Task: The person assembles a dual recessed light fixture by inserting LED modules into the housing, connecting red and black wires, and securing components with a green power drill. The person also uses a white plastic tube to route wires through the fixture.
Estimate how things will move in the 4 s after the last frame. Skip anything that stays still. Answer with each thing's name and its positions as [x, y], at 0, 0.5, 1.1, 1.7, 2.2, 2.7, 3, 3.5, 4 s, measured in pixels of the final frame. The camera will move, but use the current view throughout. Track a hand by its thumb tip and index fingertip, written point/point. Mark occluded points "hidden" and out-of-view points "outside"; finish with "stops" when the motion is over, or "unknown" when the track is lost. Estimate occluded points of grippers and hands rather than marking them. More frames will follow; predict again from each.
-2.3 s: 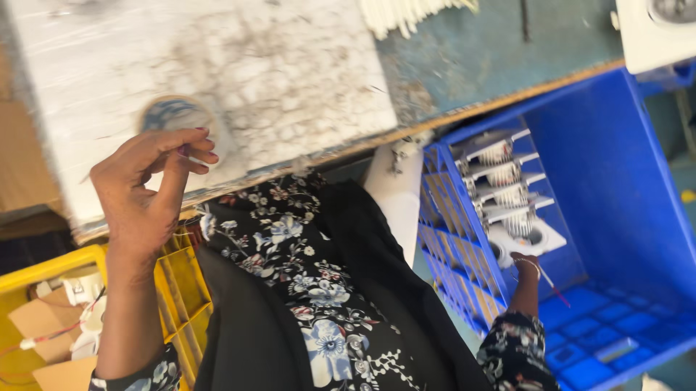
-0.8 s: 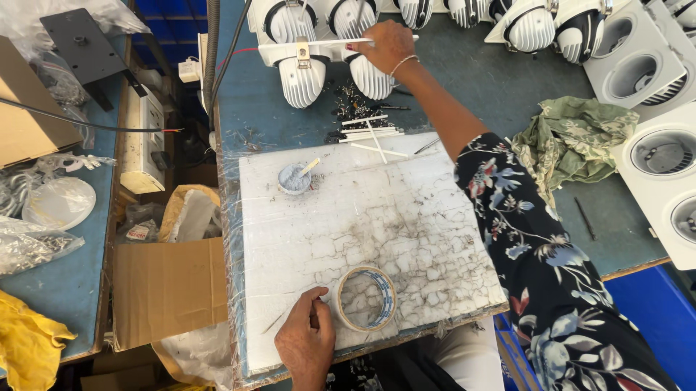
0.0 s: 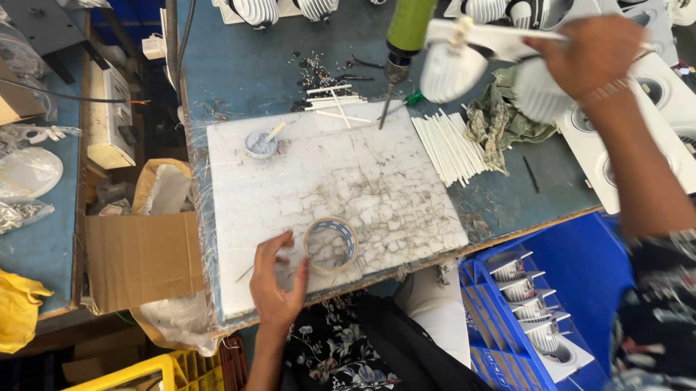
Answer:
white dual light fixture with red and black wires: [506, 49] [507, 197] [304, 239] [306, 246] [310, 253] [320, 267] [300, 246] [290, 240] [314, 234]
roll of clear tape: [329, 244] [366, 239] hidden hidden hidden hidden hidden hidden hidden
left hand: [306, 257]/[289, 230] [382, 264]/[340, 207] [201, 288]/[207, 264] [220, 293]/[227, 269] [249, 377]/[250, 375] [290, 309]/[317, 285] [255, 273]/[274, 257] [279, 186]/[284, 196] [333, 204]/[335, 206]
right hand: [534, 50]/[562, 38] [578, 204]/[589, 201] [350, 259]/[360, 237] [421, 227]/[420, 220] [385, 230]/[380, 213] [400, 256]/[395, 228] [396, 307]/[408, 265] [383, 258]/[388, 236] [399, 243]/[401, 218]

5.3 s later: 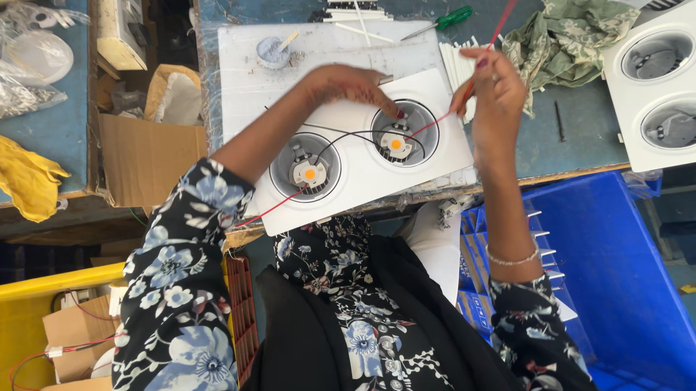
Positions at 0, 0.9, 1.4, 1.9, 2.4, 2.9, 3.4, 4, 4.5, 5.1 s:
left hand: [396, 115]/[399, 102] [397, 106]/[403, 96] [395, 115]/[401, 100] [393, 116]/[399, 100] [391, 116]/[398, 103] [390, 115]/[398, 100] [392, 116]/[398, 98] [385, 115]/[383, 73] [319, 210]/[329, 196] [315, 206]/[329, 197]
right hand: [483, 55]/[459, 55] [417, 124]/[423, 137] [420, 133]/[420, 126] [407, 140]/[401, 126] [408, 132]/[402, 118] [403, 130]/[397, 120] [402, 135]/[400, 127] [402, 133]/[396, 123] [401, 132]/[401, 129] [399, 137]/[397, 130]

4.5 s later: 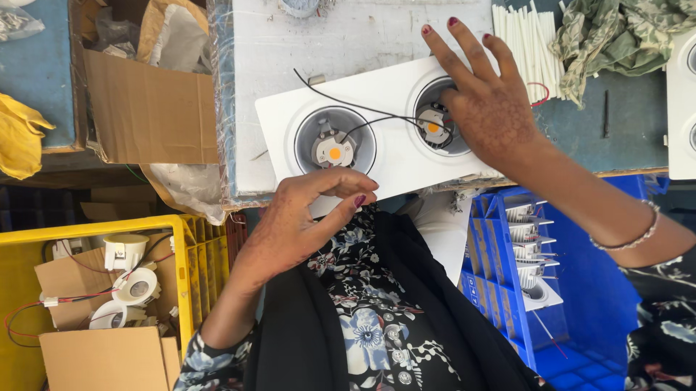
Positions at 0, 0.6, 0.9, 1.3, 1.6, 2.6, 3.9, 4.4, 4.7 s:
white dual light fixture with red and black wires: [391, 130] [388, 129] [389, 128] [387, 127] [386, 129] [394, 125] [389, 125] [394, 122] [417, 126]
left hand: [361, 198]/[373, 182] [354, 190]/[369, 180] [359, 194]/[372, 182] [365, 184]/[377, 175] [371, 185]/[381, 177] [382, 184]/[388, 175] [443, 93]/[429, 97] [447, 102]/[437, 103] [452, 103]/[447, 101]
right hand: [451, 108]/[452, 105] [448, 114]/[447, 105] [443, 102]/[453, 99] [444, 108]/[453, 105] [450, 106]/[453, 103] [460, 94]/[460, 102] [569, 153]/[563, 142] [573, 151]/[567, 147] [587, 123]/[605, 121]

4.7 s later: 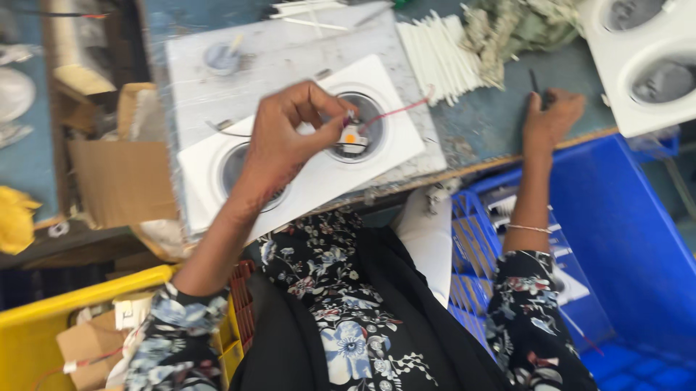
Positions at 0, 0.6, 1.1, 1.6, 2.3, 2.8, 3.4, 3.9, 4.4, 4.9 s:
thin black metal bit: [536, 89] [461, 129] [343, 192] [345, 204] [371, 210] hidden hidden [510, 107] stops
small translucent plastic washer: [353, 119] [320, 154] [336, 165] [343, 186] [321, 182] [304, 179] [358, 188] [376, 189] [373, 192] [439, 148]
left hand: [339, 125]/[335, 124] [310, 158]/[320, 144] [322, 174]/[330, 160] [332, 195]/[333, 183] [371, 225]/[380, 206] [311, 186]/[312, 165] [352, 194]/[367, 178] [364, 199]/[376, 182] [362, 201]/[372, 194] [365, 199]/[350, 154]
right hand: [535, 100]/[550, 93] [446, 184]/[433, 167] [357, 211]/[350, 213] [362, 214]/[355, 215] [384, 226]/[364, 213] [392, 199]/[382, 204] [498, 117]/[501, 106] [377, 192]/[382, 178] [375, 199]/[379, 186] [440, 151]/[443, 141]

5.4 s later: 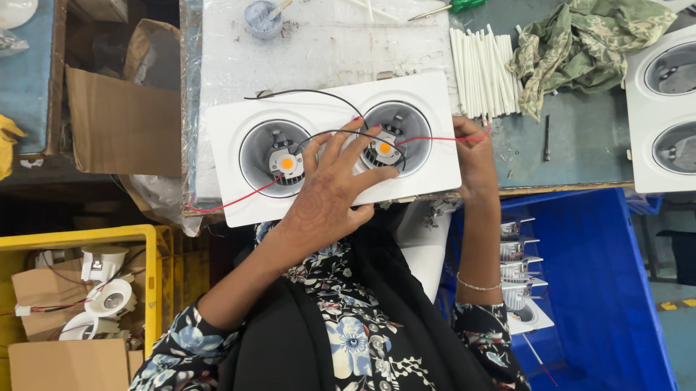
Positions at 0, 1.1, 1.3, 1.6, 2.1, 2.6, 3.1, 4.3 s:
right hand: [440, 133]/[439, 122] [424, 116]/[418, 104] [426, 111]/[417, 106] [426, 111]/[417, 101] [428, 112]/[421, 102] [429, 110]/[420, 105] [426, 116]/[417, 103] [454, 112]/[441, 104]

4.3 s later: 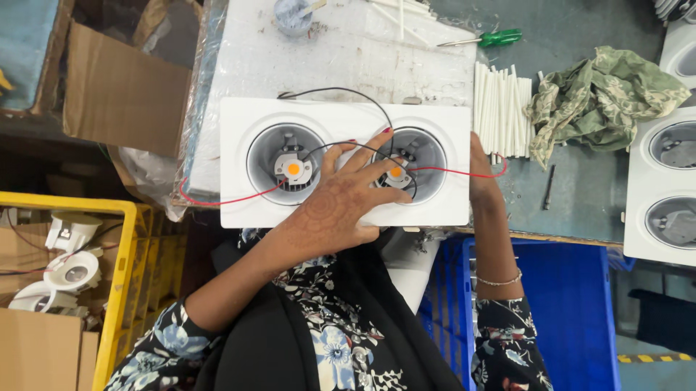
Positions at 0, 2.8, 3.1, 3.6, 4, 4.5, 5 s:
white dual light fixture with red and black wires: [346, 163] [378, 141] [371, 142] stops
green power drill: hidden hidden outside [573, 27] [560, 30] [556, 33] [563, 33]
left hand: [370, 227]/[400, 203] [431, 92]/[413, 69] [429, 94]/[410, 60] [427, 94]/[406, 61] [424, 93]/[400, 76] [423, 95]/[401, 75] [423, 93]/[399, 69]
right hand: [464, 139]/[452, 129] outside outside outside [675, 33]/outside [631, 37]/outside [555, 11]/outside

